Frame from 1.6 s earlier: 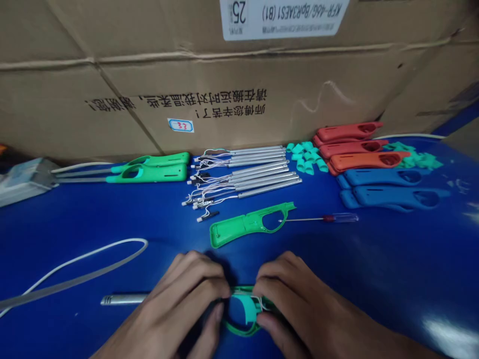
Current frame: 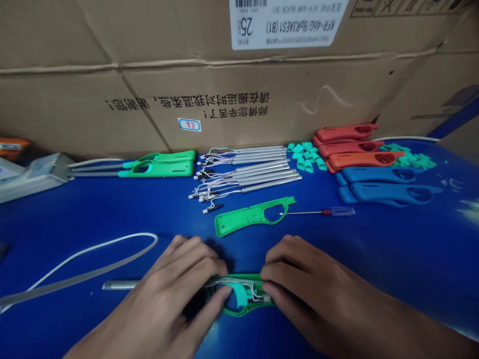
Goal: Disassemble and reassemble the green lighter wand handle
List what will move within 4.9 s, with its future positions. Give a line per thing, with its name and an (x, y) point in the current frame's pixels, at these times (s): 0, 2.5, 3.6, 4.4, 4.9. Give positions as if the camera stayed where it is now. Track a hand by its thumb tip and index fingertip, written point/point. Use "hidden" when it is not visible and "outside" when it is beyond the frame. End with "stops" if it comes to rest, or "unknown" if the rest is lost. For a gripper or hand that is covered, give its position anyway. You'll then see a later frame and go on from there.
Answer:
open green lighter handle with metal wand: (241, 292) (239, 282) (228, 310) stops
small clear gas tank: hidden outside (281, 289) (283, 287) (284, 293)
left hand: (222, 289)/(227, 277) (232, 301)/(233, 272) (231, 329)/(237, 306) (233, 332)/(239, 291) (239, 328)/(241, 302)
right hand: (271, 281)/(262, 293) outside/(449, 254) (290, 326)/(285, 303) (287, 316)/(280, 289) (277, 314)/(273, 295)

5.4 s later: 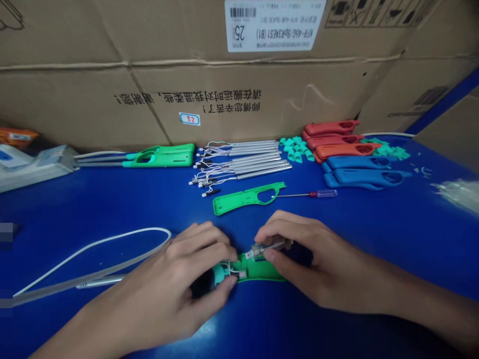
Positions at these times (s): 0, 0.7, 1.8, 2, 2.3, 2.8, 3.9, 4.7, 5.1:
small clear gas tank: (269, 248) (263, 255) (256, 258) stops
left hand: (231, 273)/(238, 271) (230, 260)/(233, 268) (231, 257)/(232, 265) (232, 257)/(232, 263) (232, 258)/(232, 264) (232, 258)/(235, 264) (230, 260)/(233, 268) (225, 264)/(230, 274) (225, 261)/(231, 271)
right hand: (271, 257)/(259, 254) (266, 263)/(257, 267) (261, 262)/(259, 273) (259, 262)/(257, 273) (258, 263)/(256, 272) (257, 266)/(253, 275) (255, 271)/(245, 264) (258, 267)/(250, 266) (258, 271)/(249, 263)

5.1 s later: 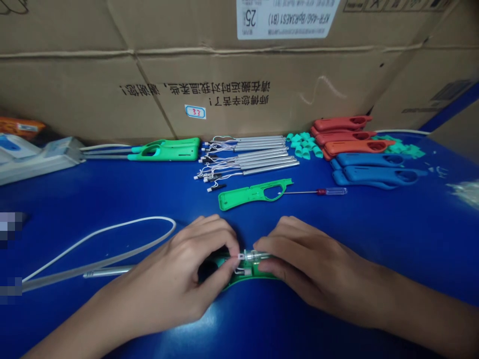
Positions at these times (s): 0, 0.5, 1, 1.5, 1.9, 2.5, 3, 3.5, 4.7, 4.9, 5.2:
small clear gas tank: (262, 255) (261, 255) (262, 256) (260, 255) (261, 253) (261, 254) (261, 255) (261, 255) (254, 258) stops
left hand: (231, 256)/(237, 267) (232, 256)/(236, 267) (233, 257)/(237, 266) (238, 265)/(243, 260) (235, 265)/(242, 260) (231, 256)/(241, 265) (233, 261)/(244, 268) (230, 263)/(242, 268) (233, 257)/(245, 270) stops
right hand: (266, 268)/(255, 259) (270, 263)/(255, 259) (268, 266)/(254, 260) (268, 264)/(256, 258) (267, 264)/(263, 264) (269, 263)/(254, 257) (268, 265)/(254, 259) (269, 266)/(256, 260) (276, 262)/(257, 268) (275, 262)/(257, 268) (274, 265)/(254, 267)

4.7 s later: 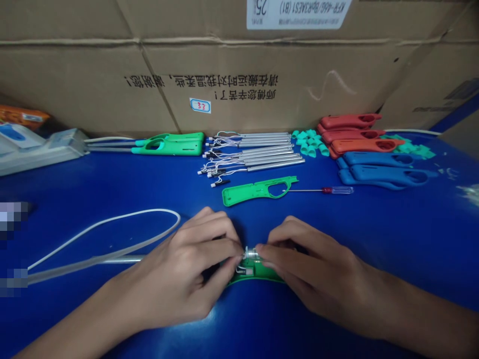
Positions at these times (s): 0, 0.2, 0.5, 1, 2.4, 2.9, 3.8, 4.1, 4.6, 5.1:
left hand: (237, 253)/(249, 266) (238, 252)/(248, 268) (238, 253)/(248, 268) (236, 260)/(249, 258) (231, 257)/(242, 260) (238, 271)/(240, 255) (241, 272)/(242, 257) (242, 270)/(244, 257) (243, 270)/(248, 270) (241, 270)/(248, 268)
right hand: (281, 259)/(261, 265) (279, 259)/(261, 265) (279, 262)/(258, 263) (273, 261)/(261, 258) (271, 264)/(257, 255) (270, 267)/(259, 262) (270, 267)/(254, 266) (271, 267)/(259, 270) (273, 265)/(261, 268) (274, 262)/(261, 263)

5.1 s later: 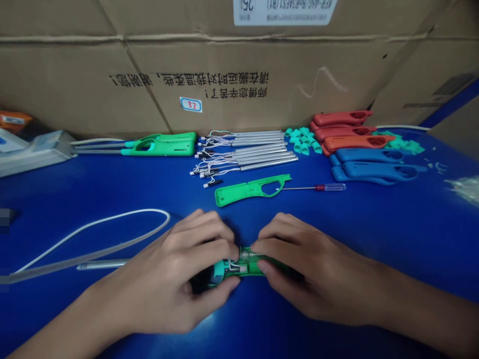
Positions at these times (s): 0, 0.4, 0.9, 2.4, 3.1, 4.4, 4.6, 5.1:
open green lighter handle with metal wand: (231, 267) (231, 267) (229, 264) (235, 259) (235, 258) (237, 261) stops
left hand: (233, 271)/(240, 269) (235, 271)/(242, 265) (236, 271)/(246, 261) (229, 273)/(230, 258) (230, 266)/(220, 256) (236, 269)/(241, 267) stops
right hand: (265, 262)/(254, 264) (264, 261)/(253, 263) (262, 262)/(256, 266) (268, 258)/(272, 266) (267, 259)/(268, 265) (269, 257)/(263, 261) stops

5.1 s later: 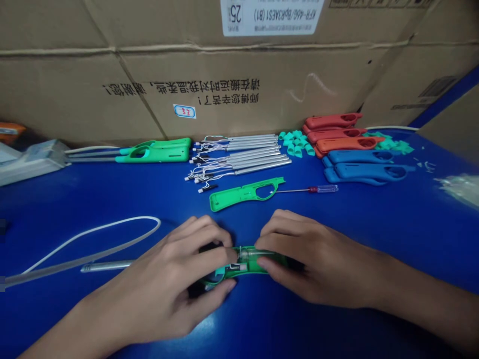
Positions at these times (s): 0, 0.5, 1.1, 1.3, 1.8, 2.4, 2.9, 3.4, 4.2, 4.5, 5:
open green lighter handle with metal wand: (231, 267) (231, 267) (232, 267) (232, 267) (226, 269) (243, 266) (233, 264) stops
left hand: (229, 274)/(238, 272) (228, 277)/(235, 277) (237, 266)/(246, 257) (196, 324)/(207, 294) unknown
right hand: (263, 261)/(258, 265) (263, 262)/(260, 266) (262, 265)/(255, 261) (264, 275)/(256, 270) (255, 281)/(249, 275) (264, 288)/(255, 273) (265, 283)/(258, 269) (262, 277)/(264, 272) (294, 272)/(278, 283) (292, 275)/(261, 274) (266, 259)/(265, 264)

